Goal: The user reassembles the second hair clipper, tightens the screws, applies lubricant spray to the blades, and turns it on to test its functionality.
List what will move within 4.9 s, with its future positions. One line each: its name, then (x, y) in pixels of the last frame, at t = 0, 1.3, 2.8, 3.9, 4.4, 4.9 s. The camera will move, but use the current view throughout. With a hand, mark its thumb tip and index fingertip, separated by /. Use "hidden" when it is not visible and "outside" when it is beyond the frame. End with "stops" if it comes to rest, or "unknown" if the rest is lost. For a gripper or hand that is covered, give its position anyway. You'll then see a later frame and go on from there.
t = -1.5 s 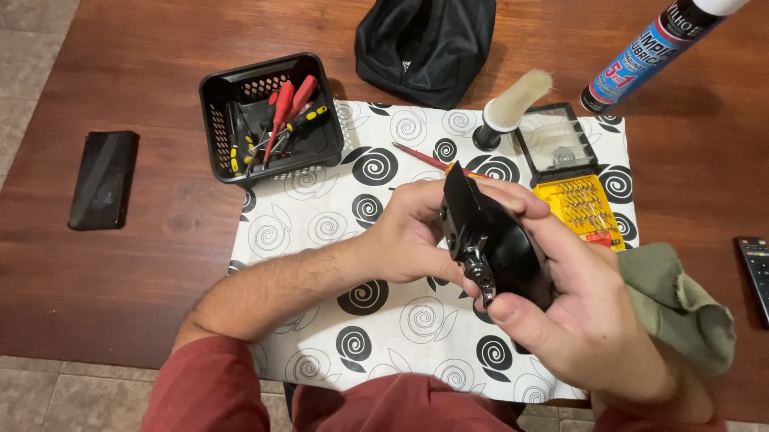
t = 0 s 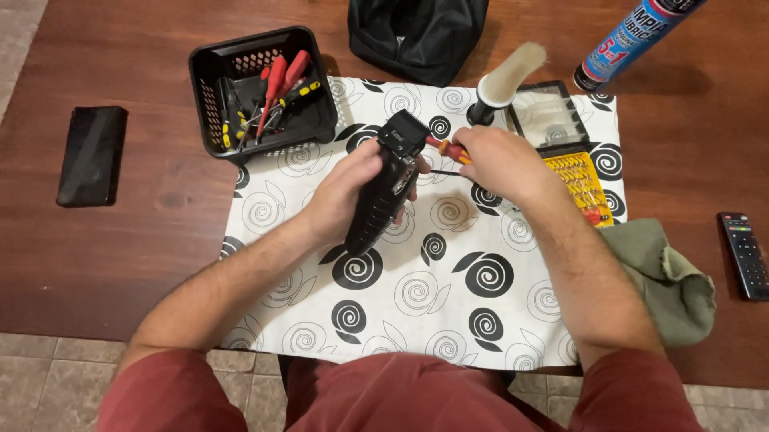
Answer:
black hair clipper: (384, 186) (406, 223) (401, 214) (392, 205) (391, 205) (384, 193)
large red and yellow screwdriver: (454, 151) (540, 88) (488, 100) (475, 161) (471, 166) (533, 142)
left hand: (382, 162)/(417, 146) (434, 202)/(437, 212) (432, 189)/(435, 202) (414, 192)/(424, 186) (415, 191)/(424, 188) (408, 180)/(419, 175)
right hand: (467, 175)/(458, 148) (580, 79)/(599, 23) (510, 113)/(537, 33) (503, 168)/(502, 147) (473, 178)/(494, 152) (533, 176)/(633, 104)

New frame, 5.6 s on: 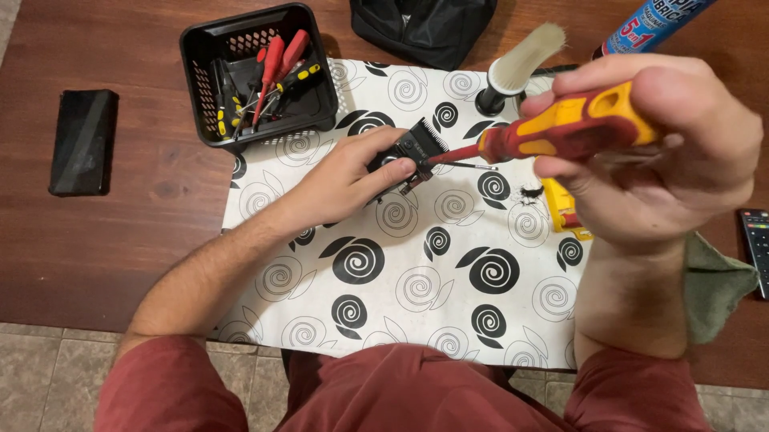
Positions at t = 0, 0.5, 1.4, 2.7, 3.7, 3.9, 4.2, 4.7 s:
black hair clipper: (384, 170) (387, 162) (388, 159) (387, 148) (386, 141) (386, 142) (388, 140) (384, 133)
large red and yellow screwdriver: (549, 132) hidden hidden (555, 144) hidden hidden hidden (456, 121)
left hand: (411, 163)/(421, 153) (409, 156)/(421, 147) (412, 154)/(420, 143) (409, 148)/(419, 140) (410, 145)/(415, 130) (409, 143)/(411, 133) (409, 142)/(407, 134) (397, 123)/(414, 103)
right hand: (542, 158)/(658, 72) (563, 170)/(611, 109) (509, 159)/(598, 106) (538, 131)/(564, 95) (506, 160)/(639, 124) (495, 153)/(614, 132) (494, 154)/(609, 134) unknown

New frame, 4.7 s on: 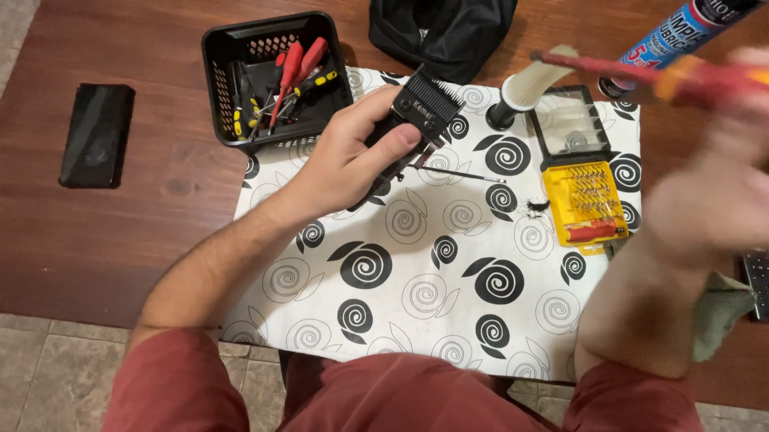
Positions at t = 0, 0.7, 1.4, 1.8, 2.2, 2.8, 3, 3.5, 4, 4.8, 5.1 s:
black hair clipper: (400, 138) (409, 164) (490, 146) (491, 157) (491, 163) (495, 174) (498, 179) (499, 188) (495, 199) (477, 203) (483, 213)
large red and yellow screwdriver: (486, 126) (462, 122) (436, 168) stops
left hand: (414, 129)/(430, 111) (410, 144)/(434, 134) (466, 143)/(478, 34) (457, 161)/(473, 61) (439, 166)/(475, 43) (427, 110)/(496, 53) (430, 99)/(496, 55) (444, 76)/(486, 59) (443, 83)/(494, 72) (443, 158)/(469, 117) (444, 167)/(470, 118)

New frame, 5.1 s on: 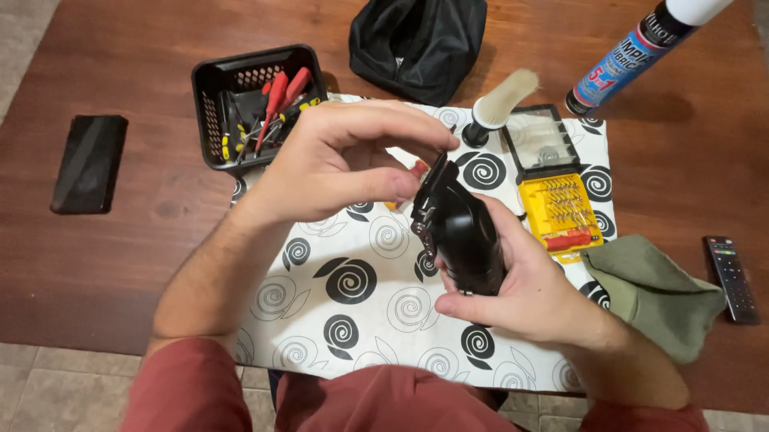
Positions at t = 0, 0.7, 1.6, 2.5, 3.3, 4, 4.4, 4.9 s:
black hair clipper: (461, 228) (465, 224) (447, 224) (449, 224) (447, 209) (444, 219) (447, 220) (428, 232)
left hand: (419, 186)/(439, 142) (394, 188)/(439, 210) (423, 234)/(411, 213) (419, 230)/(418, 199) (415, 234)/(413, 178) (419, 231)/(409, 197) (416, 229)/(412, 207) (421, 250)/(387, 230)
right hand: (438, 307)/(446, 202) (441, 279)/(450, 202) (472, 254)/(460, 184) (455, 274)/(472, 192) (422, 241)/(447, 180) (474, 241)/(435, 202) (475, 239)/(430, 197) (455, 257)/(417, 218)

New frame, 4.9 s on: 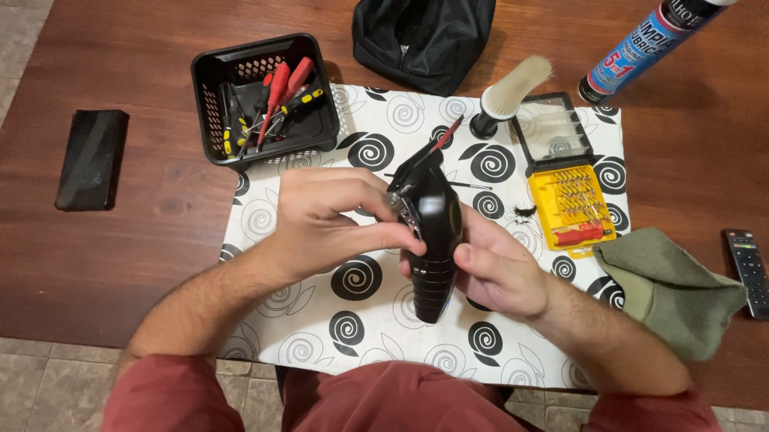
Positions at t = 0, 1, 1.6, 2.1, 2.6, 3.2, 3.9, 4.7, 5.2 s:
black hair clipper: (433, 229) (448, 222) (452, 222) (452, 223) (455, 219) (456, 216) (446, 225) (443, 225) (453, 226)
left hand: (425, 248)/(389, 228) (426, 228)/(409, 199) (423, 223)/(414, 189) (422, 218)/(413, 192) (417, 209)/(415, 188) (415, 207)/(423, 181) (419, 215)/(416, 190) (419, 202)/(408, 194) (428, 214)/(419, 197)
right hand: (461, 254)/(421, 213) (459, 269)/(452, 184) (459, 273)/(460, 182) (461, 272)/(460, 181) (475, 260)/(452, 183) (479, 254)/(452, 183) (467, 262)/(442, 192) (473, 244)/(429, 207) (452, 260)/(437, 211)

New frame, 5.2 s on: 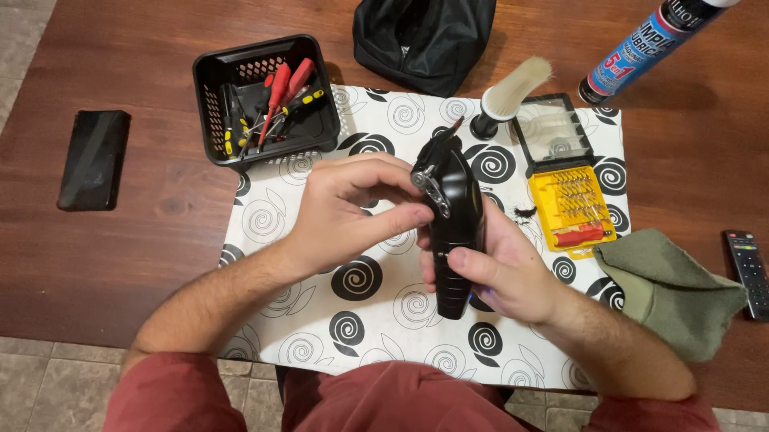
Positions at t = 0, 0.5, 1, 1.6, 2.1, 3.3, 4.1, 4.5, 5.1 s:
black hair clipper: (453, 223) (459, 218) (463, 219) (464, 222) (464, 222) (456, 200) (457, 197) (450, 195) (423, 196)
left hand: (428, 211)/(419, 195) (434, 215)/(428, 187) (438, 222)/(434, 188) (438, 225)/(433, 189) (438, 226)/(433, 190) (432, 206)/(430, 172) (421, 195)/(427, 175) (429, 203)/(432, 155) (442, 224)/(444, 169)
right hand: (452, 258)/(437, 209) (455, 255)/(444, 211) (450, 253)/(447, 207) (451, 262)/(444, 205) (450, 262)/(442, 203) (425, 243)/(453, 163) (430, 242)/(451, 172) (428, 240)/(457, 161) (431, 239)/(417, 198)

